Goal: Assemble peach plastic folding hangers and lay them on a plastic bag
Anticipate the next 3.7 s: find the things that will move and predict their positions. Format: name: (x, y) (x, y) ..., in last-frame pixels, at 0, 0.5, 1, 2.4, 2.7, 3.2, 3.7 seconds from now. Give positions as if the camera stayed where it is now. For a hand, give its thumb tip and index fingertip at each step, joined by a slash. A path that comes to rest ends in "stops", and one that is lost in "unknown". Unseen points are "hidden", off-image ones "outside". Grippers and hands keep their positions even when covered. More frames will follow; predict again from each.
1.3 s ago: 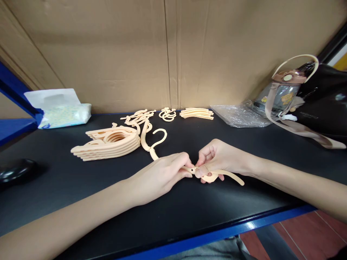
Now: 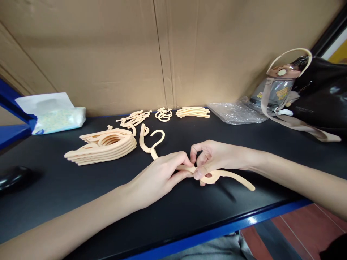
peach folding hanger with hook: (156, 155) (160, 155) (175, 160) (188, 163) (191, 163) (188, 165) (187, 156)
peach notched hanger end piece: (223, 176) (220, 164) (212, 136) (197, 140) (183, 145) (180, 155) (176, 147)
left hand: (193, 173)/(191, 174) (184, 167)/(186, 162) (170, 159)/(178, 152) (166, 165)/(184, 148) (171, 170)/(192, 153) (181, 177)/(182, 147) (178, 166)/(182, 142)
right hand: (194, 181)/(195, 166) (210, 171)/(209, 172) (211, 137)/(208, 141) (203, 141)/(195, 138) (194, 151)/(189, 147) (195, 168)/(185, 148) (195, 171)/(181, 133)

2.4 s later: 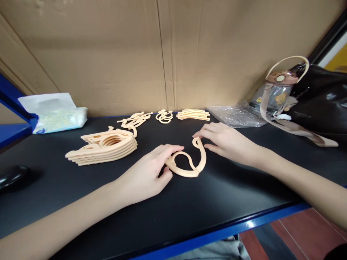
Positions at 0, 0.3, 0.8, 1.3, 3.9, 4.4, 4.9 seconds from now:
peach folding hanger with hook: (189, 165) (191, 165) (189, 167) (188, 158) hidden (94, 181) (94, 181)
peach notched hanger end piece: (197, 142) (183, 147) (180, 157) (177, 149) hidden (90, 170) (90, 170)
left hand: (166, 166)/(184, 150) (172, 171)/(193, 155) (181, 179)/(183, 149) (178, 168)/(183, 144) unknown
right hand: (204, 144)/(195, 140) (195, 153)/(189, 150) (195, 171)/(185, 150) (195, 173)/(182, 135) (192, 170)/(183, 149) stops

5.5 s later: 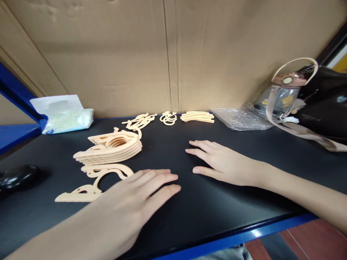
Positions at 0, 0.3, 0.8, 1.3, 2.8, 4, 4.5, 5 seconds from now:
peach notched hanger end piece: hidden hidden hidden (139, 132) (206, 164) (192, 167) stops
peach notched hanger end piece: hidden hidden hidden (139, 129) (209, 160) (194, 162) (196, 165) (196, 165)
peach plastic hanger hook: hidden hidden hidden hidden hidden (181, 144) (195, 156) (195, 156)
left hand: (135, 202)/(175, 188) (192, 204)/(210, 193) (203, 200)/(215, 192) (203, 199)/(216, 191) (192, 168)/(197, 155) (179, 170)/(181, 166) (185, 174)/(187, 159) (184, 175)/(187, 160)
right hand: (196, 172)/(188, 151) (172, 150)/(168, 145) (120, 131)/(123, 129) (133, 134)/(132, 134) (204, 150)/(200, 147) (190, 149)/(191, 151) (195, 131)/(193, 130) (183, 122)/(180, 117)

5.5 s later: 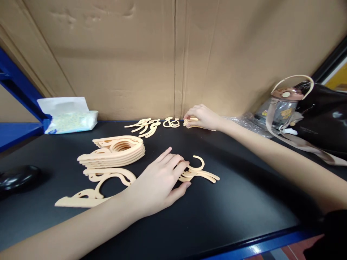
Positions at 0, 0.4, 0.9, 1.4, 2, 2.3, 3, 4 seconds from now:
peach notched hanger end piece: (196, 176) (196, 175) (195, 175) (196, 177) (204, 195) stops
peach notched hanger end piece: (200, 173) (200, 172) (200, 171) (195, 168) (216, 186) stops
peach plastic hanger hook: (199, 163) (199, 163) (199, 163) (197, 155) (204, 159) (202, 161) (206, 171) (208, 139)
peach curved hanger arm: (194, 126) (186, 144) (189, 147) (192, 145) (192, 145) (195, 145) (192, 160) (179, 165)
peach curved hanger arm: (194, 123) (186, 141) (190, 142) (196, 142) stops
left hand: (189, 181)/(191, 166) (188, 181)/(190, 166) (188, 178)/(188, 162) (181, 171)/(190, 171) (199, 202)/(197, 195) (186, 158)/(190, 156) (181, 160)/(180, 163) (169, 157)/(175, 159)
right hand: (187, 124)/(186, 122) (179, 144)/(179, 143) (184, 147)/(180, 143) (201, 163)/(199, 164) (210, 157)/(209, 159) (206, 173)/(200, 165) (207, 165)/(208, 165) (206, 154)/(205, 153)

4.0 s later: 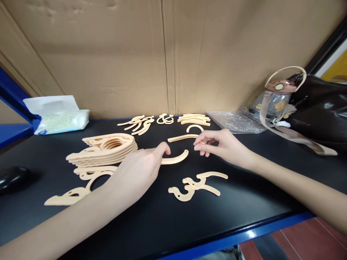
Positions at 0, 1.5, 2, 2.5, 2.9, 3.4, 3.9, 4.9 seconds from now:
peach plastic hanger hook: (197, 134) (181, 150) (182, 147) (182, 146) (184, 144) (184, 144) (183, 148) (190, 141)
peach curved hanger arm: (169, 161) (162, 172) (161, 172) (161, 172) (162, 173) (165, 176) (164, 174) (160, 175)
left hand: (159, 153)/(166, 155) (179, 170)/(177, 171) (181, 170)/(175, 175) (179, 171)/(176, 172) (183, 173)/(181, 174) (183, 177)/(175, 185) (187, 181)/(179, 183) (183, 169)/(177, 180)
right hand: (195, 149)/(196, 148) (189, 166)/(178, 161) (190, 163)/(185, 159) (190, 165)/(183, 161) (191, 162)/(186, 158) (193, 167)/(191, 164) (193, 176)/(191, 173) (199, 167)/(197, 172)

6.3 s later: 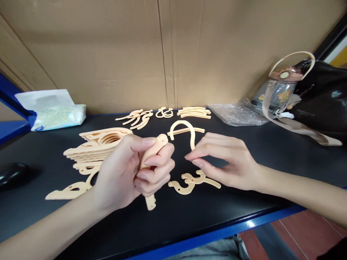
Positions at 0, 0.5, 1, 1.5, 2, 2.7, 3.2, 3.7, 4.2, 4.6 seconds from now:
peach plastic hanger hook: (186, 131) (187, 129) (182, 128) (175, 133) (174, 149) (179, 143) (181, 144) (186, 144) (181, 133) (159, 121)
peach curved hanger arm: (148, 168) (156, 168) (164, 168) (158, 164) (159, 166) (161, 168) (160, 168) (159, 168) (166, 167) (150, 163)
left hand: (155, 140)/(142, 166) (167, 150)/(156, 175) (179, 163)/(175, 166) (176, 158)/(174, 160) (181, 162)/(175, 170) (184, 164)/(182, 166) (183, 163)/(177, 171) (184, 166)/(177, 174) (183, 157)/(184, 155) (168, 136)/(172, 139)
right hand: (196, 159)/(187, 162) (197, 159)/(187, 160) (193, 146)/(183, 142) (189, 147)/(180, 139) (186, 157)/(181, 154) (189, 160)/(181, 153) (190, 164)/(185, 157) (190, 166)/(187, 165) (191, 147)/(189, 146) (198, 131)/(196, 129)

